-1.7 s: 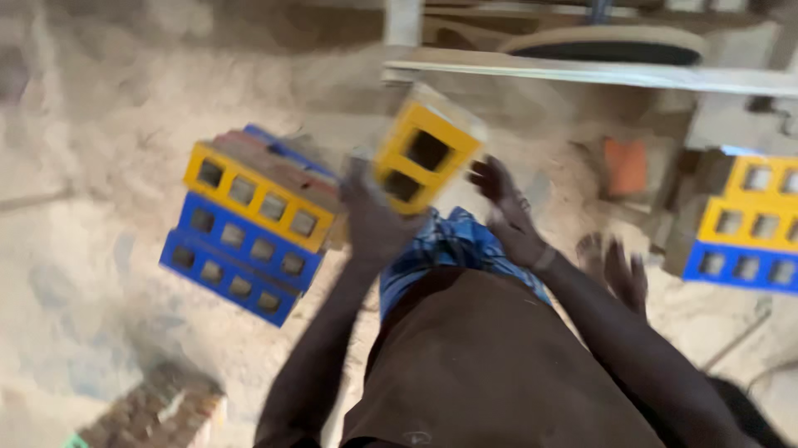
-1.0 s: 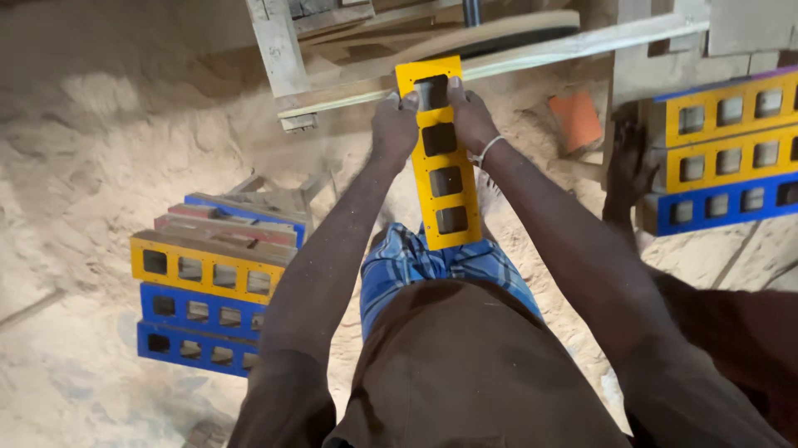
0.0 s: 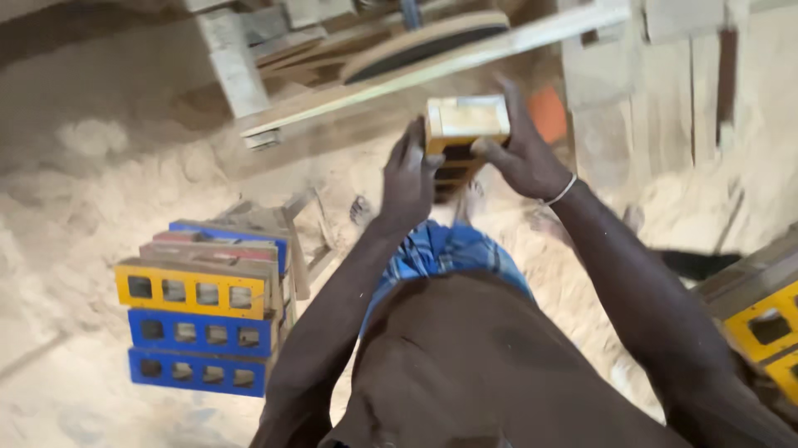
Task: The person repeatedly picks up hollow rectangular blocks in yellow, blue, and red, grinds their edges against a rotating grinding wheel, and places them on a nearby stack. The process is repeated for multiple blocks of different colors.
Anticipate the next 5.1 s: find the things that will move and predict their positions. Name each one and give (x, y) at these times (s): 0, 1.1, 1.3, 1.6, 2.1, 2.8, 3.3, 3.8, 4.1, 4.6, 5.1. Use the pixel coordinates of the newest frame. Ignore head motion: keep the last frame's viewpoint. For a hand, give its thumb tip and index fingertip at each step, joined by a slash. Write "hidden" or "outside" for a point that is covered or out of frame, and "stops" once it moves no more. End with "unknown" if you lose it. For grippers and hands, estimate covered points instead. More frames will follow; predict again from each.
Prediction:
yellow four-hole block: (461, 143) (461, 96) (474, 89) (494, 86) (459, 165) (425, 142) (452, 120) (468, 152) (442, 109) (458, 100) (497, 77)
left hand: (423, 144)/(417, 112) (369, 130)/(370, 130) (379, 126)/(381, 119) (413, 107)/(409, 121) (418, 173)/(415, 146) (395, 88)/(393, 102) (423, 55)/(418, 71) (378, 178)/(345, 156) (337, 145)/(344, 146) (365, 136)/(363, 138) (414, 100)/(414, 107)
right hand: (474, 144)/(492, 85) (550, 82)/(521, 82) (566, 71)/(537, 67) (587, 71)/(562, 60) (469, 188)/(487, 144) (434, 76)/(425, 97) (457, 48)/(448, 66) (520, 138)/(520, 108) (516, 97)/(487, 100) (541, 89)/(509, 90) (590, 61)/(559, 53)

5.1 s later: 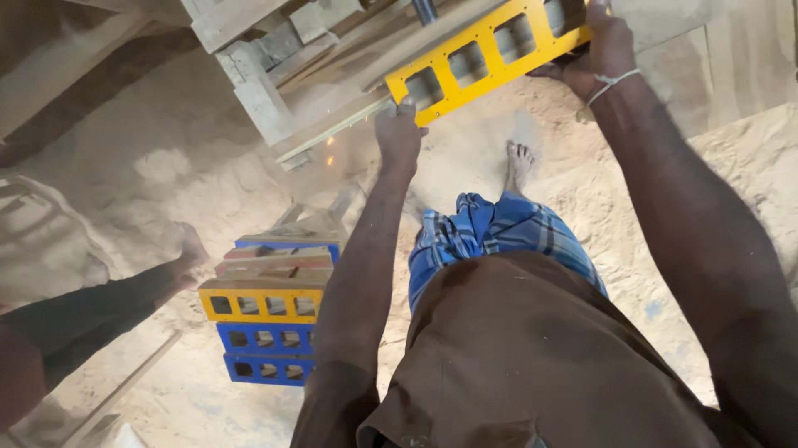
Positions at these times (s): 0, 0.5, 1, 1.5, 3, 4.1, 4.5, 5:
yellow four-hole block: (490, 52) (542, 118) (634, 145) (720, 82) (782, 35) stops
yellow four-hole block: (262, 304) (262, 304) (262, 304) (262, 304) (510, 164) (523, 141) (563, 129) (539, 130)
left hand: (409, 101)/(413, 107) (456, 149)/(457, 131) (513, 244)/(498, 212) (447, 304)/(423, 283) (491, 231)/(452, 217) (476, 117)/(472, 124) (512, 104)/(507, 109) (560, 187)/(535, 151)
right hand: (594, 3)/(557, 3) (649, 118)/(591, 106) (723, 109)/(715, 111) (784, 46)/(791, 50) (514, 177)/(500, 172) (511, 87)/(501, 104) (547, 74)/(534, 94) (614, 180)/(608, 132)

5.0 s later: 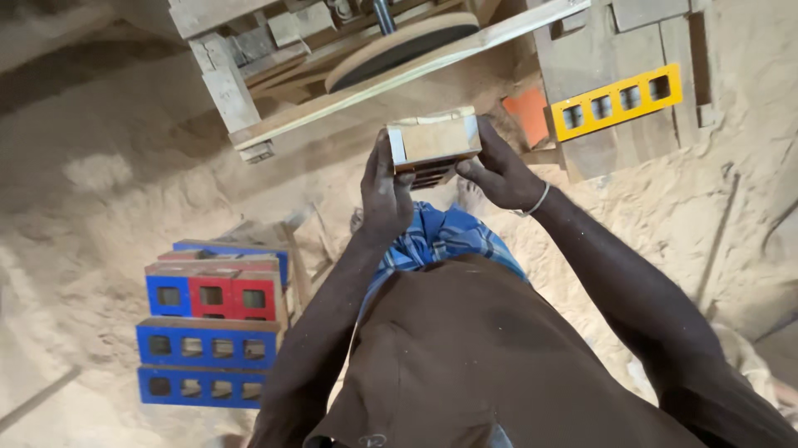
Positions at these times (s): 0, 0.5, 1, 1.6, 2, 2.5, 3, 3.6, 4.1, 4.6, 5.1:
yellow four-hole block: (433, 147) (407, 140) (420, 131) (409, 131) (383, 114) (439, 93) (493, 67) (414, 153) (400, 146) (436, 127) (440, 127)
left hand: (407, 167)/(383, 129) (373, 95)/(376, 104) (382, 79)/(379, 91) (355, 159)/(325, 142) (307, 144)/(315, 150) (365, 119)/(365, 124) (419, 87)/(418, 92) (377, 115)/(384, 133) (361, 95)/(360, 104) (398, 75)/(397, 84) (375, 164)/(342, 150)
right hand: (456, 166)/(450, 120) (402, 71)/(402, 91) (411, 56)/(407, 76) (448, 103)/(455, 83) (471, 84)/(447, 86) (521, 67)/(503, 69) (576, 35)/(555, 34) (412, 86)/(409, 93) (387, 68)/(382, 89) (423, 45)/(416, 67) (470, 116)/(476, 90)

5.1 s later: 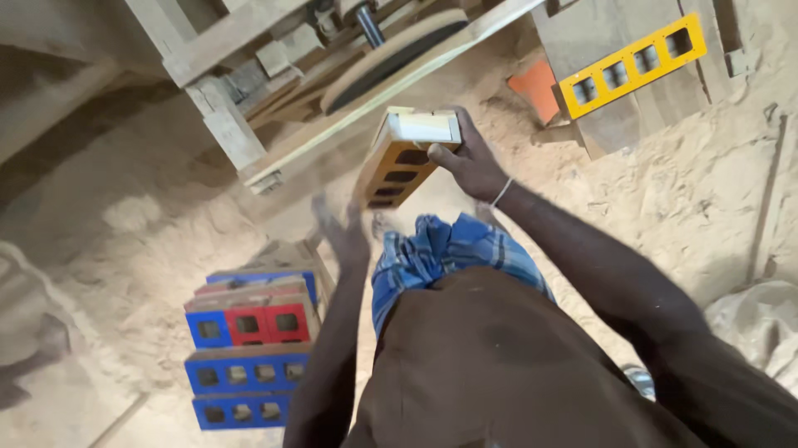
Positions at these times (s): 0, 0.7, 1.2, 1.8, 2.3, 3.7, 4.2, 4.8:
yellow four-hole block: (407, 156) (366, 125) (432, 81) (531, 119) (565, 137) (656, 23) stops
blue four-hole block: (249, 372) (249, 372) (249, 372) (249, 372) (249, 372) (210, 321) (275, 264) (422, 91)
left hand: (352, 201)/(319, 192) (301, 173)/(307, 175) (361, 128)/(362, 129) (433, 197)/(426, 167) (479, 201)/(470, 170) (235, 317)/(217, 354) (297, 258)/(263, 279) (380, 61)/(383, 75)
right hand: (426, 148)/(431, 117) (440, 80)/(423, 88) (512, 22)/(481, 25) (580, 95)/(553, 89) (631, 138)/(583, 123) (474, 175)/(483, 167) (446, 190)/(438, 174) (402, 25)/(399, 49)

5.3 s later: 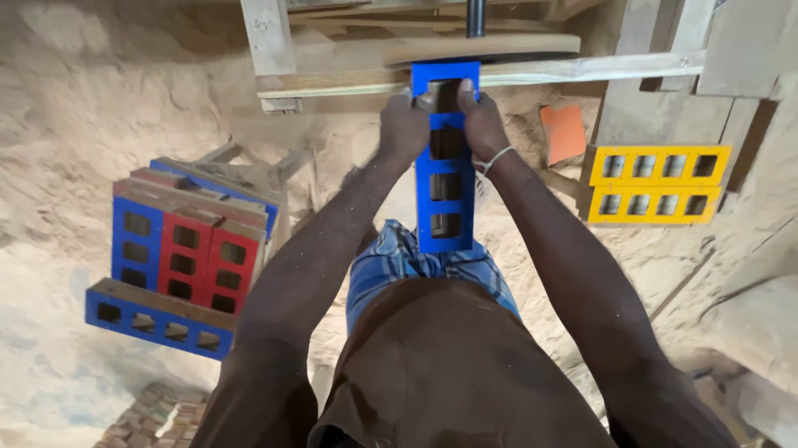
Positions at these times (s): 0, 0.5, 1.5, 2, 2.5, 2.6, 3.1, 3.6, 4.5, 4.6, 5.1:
blue four-hole block: (445, 157) (453, 184) (491, 220) (435, 167) (483, 215) (525, 219) (540, 214) (561, 170) (594, 222) (555, 231) (464, 158)
left hand: (426, 95)/(418, 102) (445, 108)/(436, 115) (451, 151)/(447, 133) (429, 111)/(422, 117) (464, 157)/(454, 122) (467, 193)/(454, 153) (360, 165)/(370, 171) (411, 147)/(412, 150) (433, 183)/(446, 158) (452, 195)/(453, 180) (421, 85)/(413, 102)
right hand: (467, 80)/(448, 96) (473, 105)/(460, 104) (488, 135)/(468, 126) (465, 89)/(443, 103) (508, 141)/(500, 116) (526, 188)/(540, 141) (548, 154)/(517, 144) (591, 140)/(565, 127) (530, 196)/(581, 156) (478, 204)/(502, 161) (464, 77)/(451, 96)

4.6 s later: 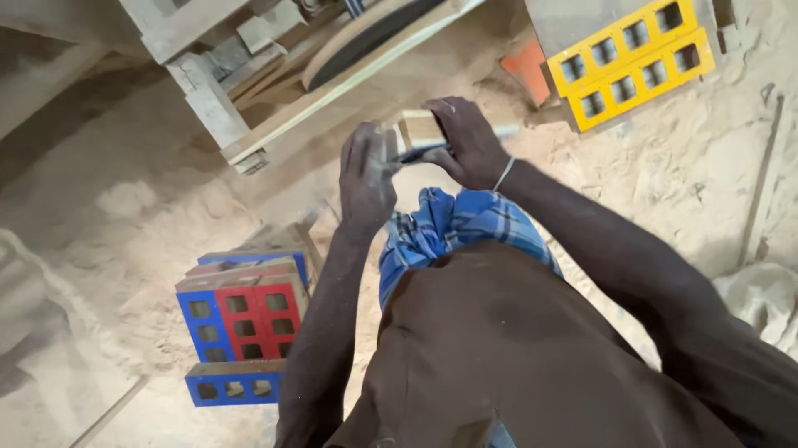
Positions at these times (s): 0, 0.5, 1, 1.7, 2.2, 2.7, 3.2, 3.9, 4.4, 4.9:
blue four-hole block: (421, 137) (401, 127) (413, 116) (434, 123) (428, 88) (456, 59) (496, 51) (674, 121) (759, 72) (680, 141)
left hand: (401, 160)/(392, 145) (363, 81)/(364, 99) (377, 67)/(380, 78) (357, 187)/(354, 174) (341, 138)/(347, 140) (376, 108)/(381, 117) (406, 114)/(393, 94) (631, 197)/(633, 170) (624, 220)/(618, 202) (312, 269)/(284, 276)
right hand: (435, 161)/(440, 113) (391, 56)/(394, 79) (407, 46)/(410, 64) (495, 82)/(480, 76) (505, 54)/(482, 60) (544, 18)/(519, 19) (594, 4)/outside (650, 129)/(625, 140) (728, 47)/(763, 24) (569, 122)/(595, 82)

